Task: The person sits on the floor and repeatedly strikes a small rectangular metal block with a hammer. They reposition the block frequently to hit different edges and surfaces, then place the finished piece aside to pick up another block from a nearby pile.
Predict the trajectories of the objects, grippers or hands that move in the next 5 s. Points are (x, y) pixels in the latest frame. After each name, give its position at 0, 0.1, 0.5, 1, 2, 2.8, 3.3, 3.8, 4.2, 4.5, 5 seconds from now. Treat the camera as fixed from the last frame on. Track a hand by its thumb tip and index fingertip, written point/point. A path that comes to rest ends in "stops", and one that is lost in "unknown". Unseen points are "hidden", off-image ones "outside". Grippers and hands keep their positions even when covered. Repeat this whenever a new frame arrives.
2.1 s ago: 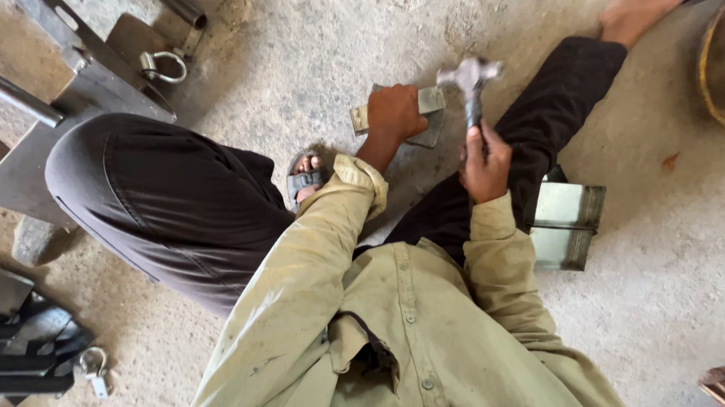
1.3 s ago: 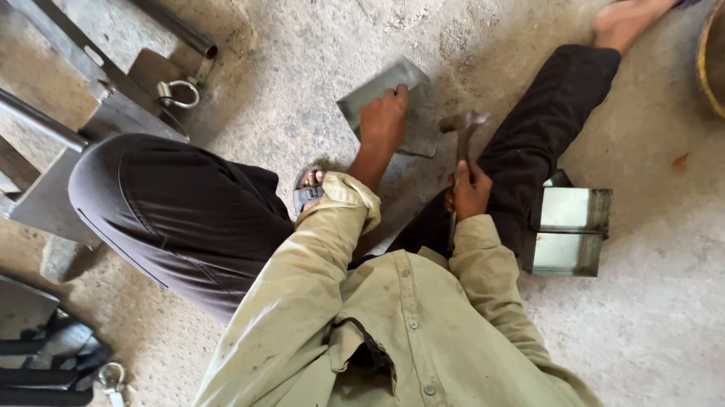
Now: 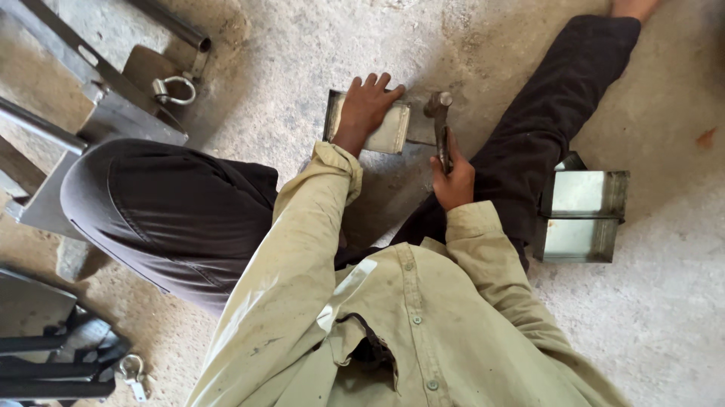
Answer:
ball-peen hammer: (441, 133) (438, 129) (438, 131) (478, 101) (455, 95) (409, 93) (453, 94) (453, 95) (459, 101) (451, 103) (459, 114)
small rectangular sheet-metal box: (367, 122) (369, 120) (372, 116) (386, 96) (434, 88) (439, 81) (427, 87) (386, 107) stops
left hand: (385, 100)/(400, 87) (385, 98)/(402, 86) (390, 96)/(403, 86) (407, 88)/(410, 78) (410, 99)/(405, 72) (414, 102)/(407, 75) (411, 93)/(411, 67) (408, 92)/(408, 85) (405, 93)/(406, 86) (404, 95)/(405, 87) (401, 93)/(402, 82)
right hand: (434, 157)/(451, 131) (431, 156)/(448, 127) (429, 158)/(444, 129) (460, 127)/(489, 97) (432, 147)/(454, 99) (402, 131)/(401, 92) (437, 130)/(448, 87) (441, 124)/(456, 90) (447, 131)/(460, 99) (441, 131)/(455, 100) (451, 141)/(466, 113)

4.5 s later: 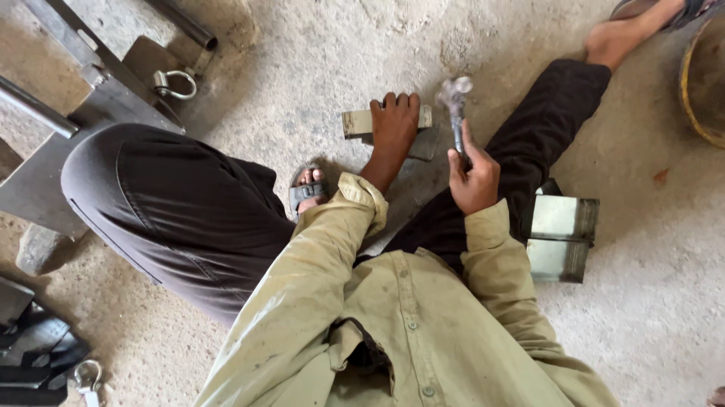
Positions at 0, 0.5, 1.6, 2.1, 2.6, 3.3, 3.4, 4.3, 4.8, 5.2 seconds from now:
ball-peen hammer: (457, 120) (461, 132) (481, 150) (456, 167) (478, 170) (450, 158) (442, 163) (462, 202) (462, 202) (456, 172)
small rectangular sheet-metal box: (387, 121) (384, 119) (385, 116) (378, 117) (439, 104) (384, 89) (392, 100) hidden hidden hidden
small rectangular sheet-metal box: (564, 218) (564, 218) (564, 218) (564, 218) (564, 218) (564, 218) (564, 218) (560, 238) (574, 184) (380, 122)
left hand: (408, 109)/(410, 101) (405, 107)/(406, 96) (427, 97)/(408, 111) (415, 82)/(408, 110) (405, 94)/(410, 100) (416, 110)/(420, 91) (420, 109)/(425, 87) (392, 51)/outside (436, 98)/(434, 88) (362, 114)/(361, 76)
right hand: (449, 144)/(465, 117) (453, 156)/(469, 130) (462, 178)/(487, 154) (440, 199)/(463, 172) (457, 201)/(487, 179) (445, 169)/(455, 151) (435, 170)/(444, 154) (536, 245)/(546, 243) (568, 193)/(576, 190) (448, 164)/(467, 149)

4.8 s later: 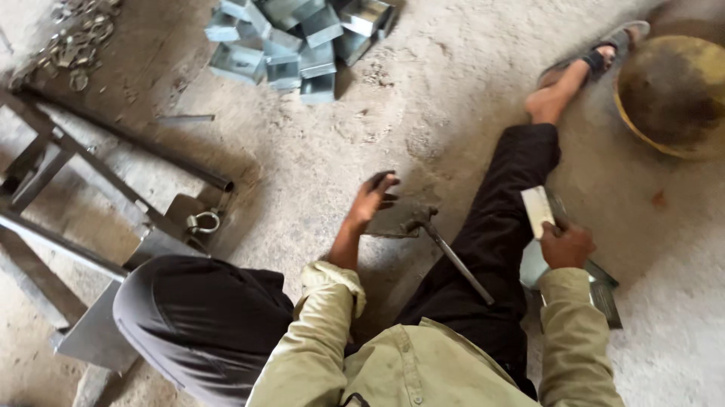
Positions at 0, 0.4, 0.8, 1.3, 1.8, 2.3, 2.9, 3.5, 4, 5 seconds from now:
ball-peen hammer: (446, 249) (435, 229) (435, 239) (407, 205) (410, 207) (424, 218) (428, 215) (421, 210) (431, 204) (441, 194)
small rectangular sheet-metal box: (545, 213) (368, 208) (368, 218) (371, 217) (371, 218) (370, 198) (367, 202) (378, 204) stops
left hand: (390, 176)/(394, 171) (352, 206)/(346, 180) (355, 207)/(363, 187) (368, 201)/(385, 191) (368, 198)/(383, 190) (374, 189)/(384, 175) (374, 194)/(376, 187) (389, 201)/(389, 189) stops
right hand: (542, 222)/(550, 217) (423, 223)/(435, 208) (428, 237)/(428, 233) (404, 216)/(401, 188) (413, 216)/(408, 193) (419, 227)/(425, 216) (422, 229)/(428, 210) (419, 226)/(428, 198) (426, 222)/(432, 197) (436, 220)/(445, 197)

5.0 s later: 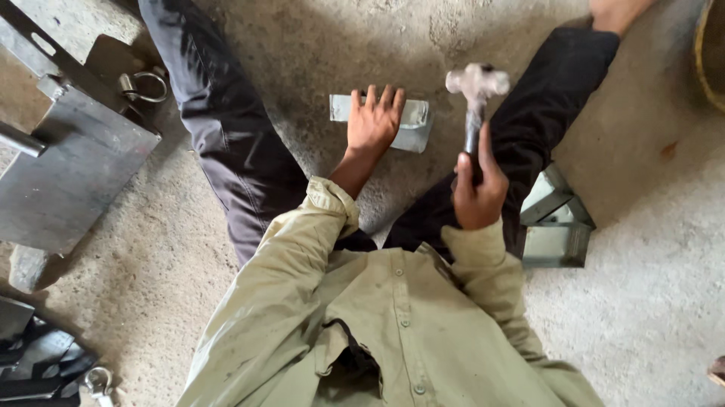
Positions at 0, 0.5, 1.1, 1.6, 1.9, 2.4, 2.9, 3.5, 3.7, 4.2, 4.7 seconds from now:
ball-peen hammer: (473, 122) (453, 140) (434, 147) (407, 121) (381, 116) (392, 101) (398, 108) (400, 111) (429, 129) (443, 135) (443, 138)
small rectangular sheet-metal box: (378, 111) (378, 107) (349, 105) (363, 117) (367, 116) (369, 119) (366, 112) (364, 113) (355, 121) (337, 100) (357, 128)
left hand: (392, 107)/(396, 88) (391, 107)/(395, 86) (350, 110)/(336, 81) (368, 140)/(350, 103) (372, 145)/(352, 106) (370, 142)/(352, 103) (370, 140)/(354, 104) (368, 143)/(354, 107) (350, 140)/(340, 115) (302, 109)/(301, 85) (330, 108)/(343, 92)
right hand: (461, 160)/(480, 130) (444, 174)/(456, 149) (431, 175)/(443, 150) (409, 148)/(421, 121) (386, 130)/(392, 105) (394, 124)/(399, 100) (404, 128)/(411, 109) (403, 137)/(411, 118) (429, 153)/(436, 136) (441, 154)/(436, 163) (440, 156)/(437, 145)

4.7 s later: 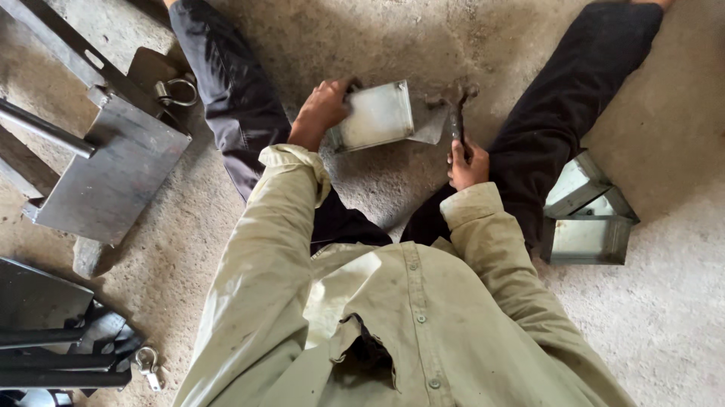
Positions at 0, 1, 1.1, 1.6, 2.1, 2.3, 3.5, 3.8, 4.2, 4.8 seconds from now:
ball-peen hammer: (458, 123) (461, 124) (463, 124) (460, 144) (447, 168) (457, 169) (465, 145) (457, 132) (470, 122) (449, 129)
small rectangular sheet-metal box: (373, 116) (376, 104) (371, 117) (378, 113) (433, 90) (429, 88) (390, 89) (379, 107) (377, 113) (379, 131)
left hand: (346, 97)/(358, 82) (397, 125)/(393, 120) (397, 105)/(380, 116) (408, 92)/(387, 107) (394, 85)/(399, 108) (394, 95)/(392, 86) (400, 89)/(400, 95) (410, 110)/(409, 78) (400, 120)/(409, 90) (394, 110)/(406, 85)
right hand: (454, 141)/(452, 130) (457, 141)/(454, 145) (454, 148)/(458, 139) (452, 177)/(469, 149) (440, 209)/(459, 175) (451, 216)/(470, 180) (458, 182)/(476, 150) (448, 156)/(453, 140) (457, 153)/(473, 131) (441, 157)/(456, 131)

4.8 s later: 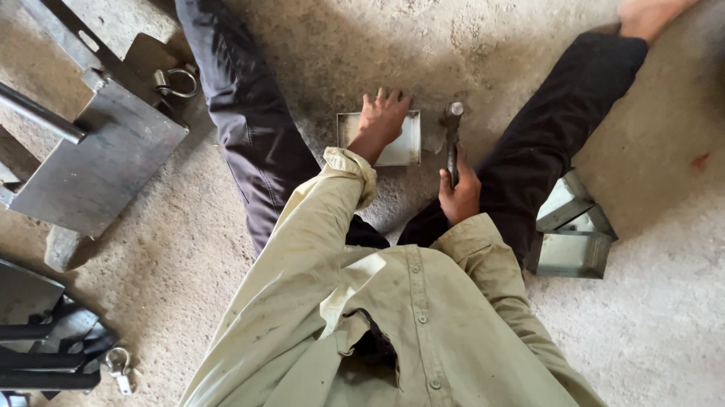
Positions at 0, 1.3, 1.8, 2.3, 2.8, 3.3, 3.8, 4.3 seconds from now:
ball-peen hammer: (452, 140) (442, 129) (410, 104) (409, 105) (406, 106) (432, 135) (437, 143) (444, 138)
small rectangular sheet-metal box: (378, 138) (380, 116) (376, 114) (380, 111) (382, 119) (367, 106) (350, 101) (370, 122)
left hand: (394, 118)/(407, 94) (383, 141)/(373, 103) (382, 139)/(369, 98) (385, 141)/(371, 102) (385, 141)/(370, 99) (364, 128)/(355, 98) (334, 112)/(328, 88) (336, 98)/(338, 90)
right hand: (443, 168)/(459, 142) (435, 150)/(451, 126) (408, 128)/(415, 110) (409, 132)/(414, 117) (408, 125)/(411, 111) (432, 159)/(440, 144) (435, 165)/(445, 152) (437, 162)/(449, 148)

